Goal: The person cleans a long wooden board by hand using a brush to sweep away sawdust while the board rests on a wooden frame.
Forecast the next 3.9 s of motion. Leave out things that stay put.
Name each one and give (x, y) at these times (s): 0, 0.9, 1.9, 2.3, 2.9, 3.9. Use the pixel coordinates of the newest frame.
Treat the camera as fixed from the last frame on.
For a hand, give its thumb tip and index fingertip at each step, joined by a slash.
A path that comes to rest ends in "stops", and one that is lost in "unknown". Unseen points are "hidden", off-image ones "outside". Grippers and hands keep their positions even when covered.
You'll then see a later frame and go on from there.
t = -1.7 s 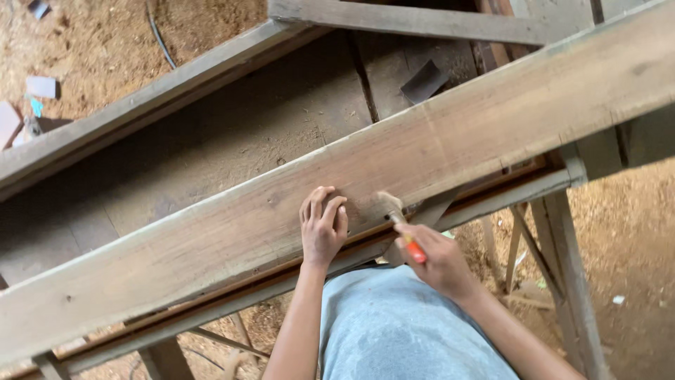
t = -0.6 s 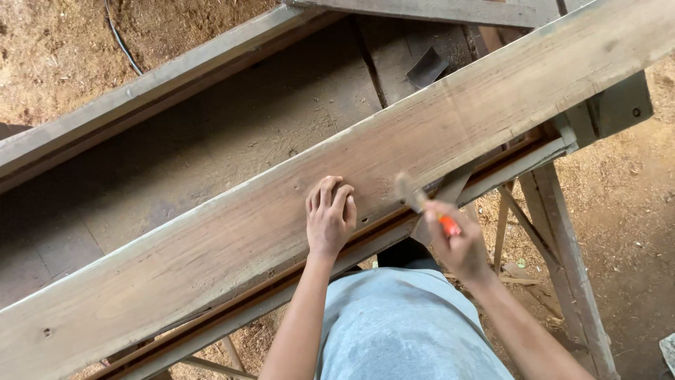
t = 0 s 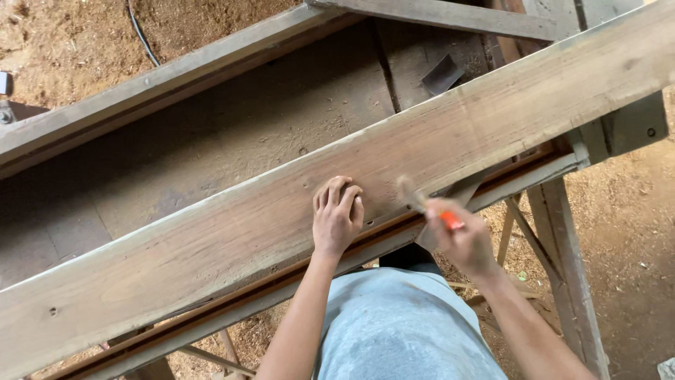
small paintbrush with orange handle: (428, 205) (412, 202) (428, 193) (388, 211) (381, 205) (357, 183)
left hand: (359, 199)/(359, 192) (362, 199)/(362, 192) (358, 202)/(359, 194) (357, 200)/(358, 193) (352, 198)/(350, 192) (326, 215)/(324, 206)
right hand: (430, 213)/(423, 208) (421, 207)/(411, 206) (419, 205)/(411, 206) (395, 215)/(392, 214) (395, 207)/(388, 202) (371, 182)/(365, 175)

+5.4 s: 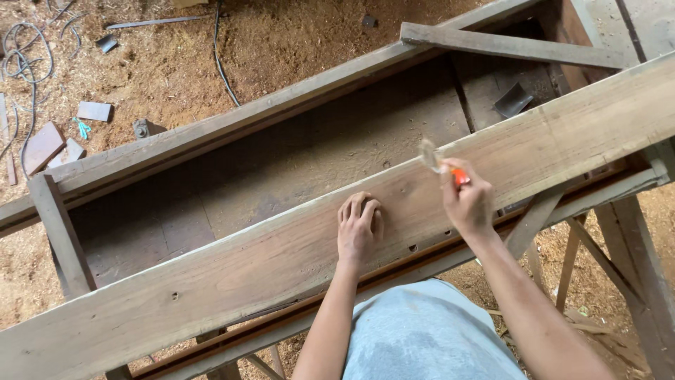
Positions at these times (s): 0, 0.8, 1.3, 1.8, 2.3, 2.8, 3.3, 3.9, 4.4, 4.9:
small paintbrush with orange handle: (444, 165) (430, 219) (515, 188) (473, 228) (489, 242) (438, 263) (375, 297) (365, 289) (345, 297) (358, 285)
left hand: (378, 213)/(378, 203) (380, 209)/(379, 203) (392, 218)/(390, 202) (391, 217)/(389, 203) (388, 215)/(387, 207) (361, 240)/(362, 235) (333, 252)/(337, 242) (315, 260)/(321, 252) (305, 262)/(308, 252) (294, 260)/(296, 251)
right hand: (437, 173)/(433, 170) (450, 217)/(443, 213) (495, 207)/(487, 216) (492, 229)/(482, 227) (481, 255)/(473, 249) (441, 280)/(437, 262) (384, 307)/(383, 292) (373, 304)/(370, 295) (350, 307)/(350, 296) (351, 300)/(352, 291)

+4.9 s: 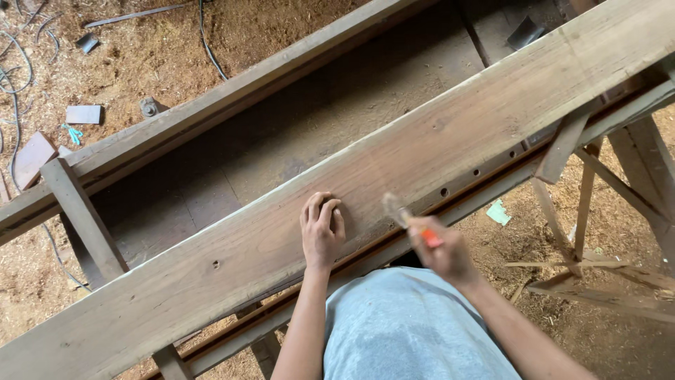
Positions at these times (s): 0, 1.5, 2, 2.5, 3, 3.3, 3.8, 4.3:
small paintbrush with orange handle: (410, 221) (353, 248) (339, 257) (309, 266) (326, 235) (316, 244) (341, 181) (330, 191)
left hand: (336, 212)/(337, 202) (274, 239)/(271, 229) (273, 244)/(272, 235) (261, 249)/(260, 241) (276, 240)/(271, 231) (288, 235)/(282, 216) (291, 234)/(280, 209) (291, 234)/(280, 209)
right hand: (407, 235)/(403, 228) (359, 254)/(361, 252) (332, 267)/(331, 263) (319, 269)/(319, 266) (327, 238)/(331, 233) (325, 233)/(331, 229) (330, 199)/(331, 187) (329, 194)/(330, 185)

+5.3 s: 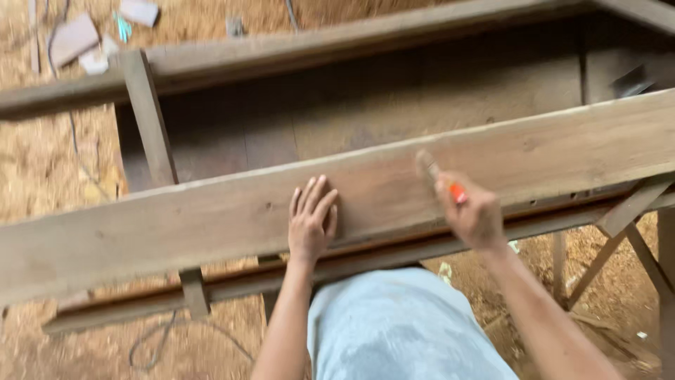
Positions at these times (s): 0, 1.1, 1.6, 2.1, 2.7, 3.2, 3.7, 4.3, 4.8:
small paintbrush with orange handle: (442, 177) (407, 198) (329, 247) (281, 201) (262, 200) (253, 204) (246, 218) (236, 216) (262, 242)
left hand: (333, 212)/(334, 196) (345, 232)/(343, 214) (293, 238)/(291, 229) (231, 246)/(227, 237) (226, 241)/(220, 236) (226, 238)/(220, 233) (211, 228)/(208, 224) stops
right hand: (429, 196)/(426, 190) (390, 215)/(388, 215) (338, 235)/(330, 228) (286, 224)/(276, 216) (264, 220)/(261, 209) (260, 227)/(256, 218) (253, 235)/(253, 229) (249, 242)/(242, 226) (263, 241)/(255, 232)

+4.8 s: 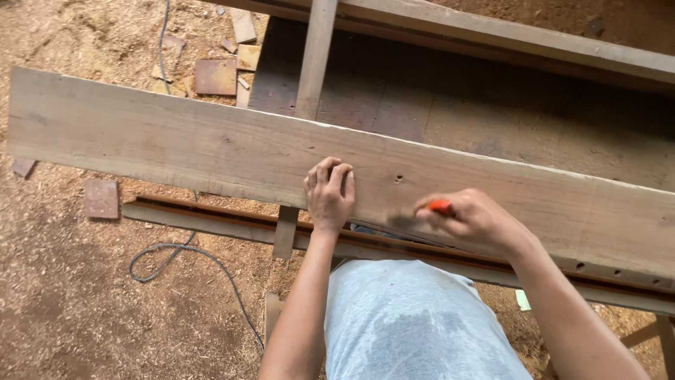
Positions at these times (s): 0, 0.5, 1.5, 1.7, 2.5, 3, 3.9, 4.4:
small paintbrush with orange handle: (421, 213) (429, 211) (465, 186) (473, 188) (496, 180) (504, 232) (532, 185) (513, 250)
left hand: (352, 173)/(349, 168) (352, 173)/(349, 169) (387, 190)/(385, 178) (402, 196)/(401, 182) (417, 196)/(409, 176) (421, 195)/(414, 181) (434, 203)/(432, 186) (434, 205)/(431, 187)
right hand: (426, 213)/(415, 200) (436, 209)/(428, 200) (465, 205)/(458, 189) (477, 205)/(469, 193) (490, 214)/(481, 198) (509, 231)/(495, 225) (521, 223)/(514, 210) (520, 240)/(502, 231)

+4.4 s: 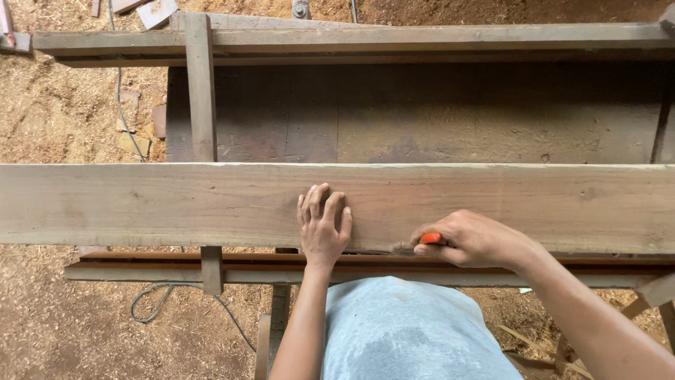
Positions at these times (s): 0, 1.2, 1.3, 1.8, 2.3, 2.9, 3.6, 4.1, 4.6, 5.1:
small paintbrush with orange handle: (418, 243) (417, 195) (416, 200) (405, 221) (404, 198) (426, 237) (446, 213) (441, 227) (441, 198) (420, 234)
left hand: (347, 210)/(339, 194) (347, 211)/(343, 195) (347, 211)/(343, 195) (346, 211)/(341, 195) (345, 213)/(340, 196) (366, 214)/(364, 198) (367, 215)/(365, 199) (375, 218)/(374, 196) (376, 217)/(375, 196) (358, 211)/(353, 193)
right hand: (423, 231)/(405, 225) (425, 222)/(412, 208) (424, 223)/(412, 212) (412, 229)/(405, 223) (409, 227)/(395, 208) (424, 236)/(412, 227) (445, 221)/(436, 212) (450, 234)/(439, 228) (446, 222)/(433, 206) (428, 239)/(416, 226)

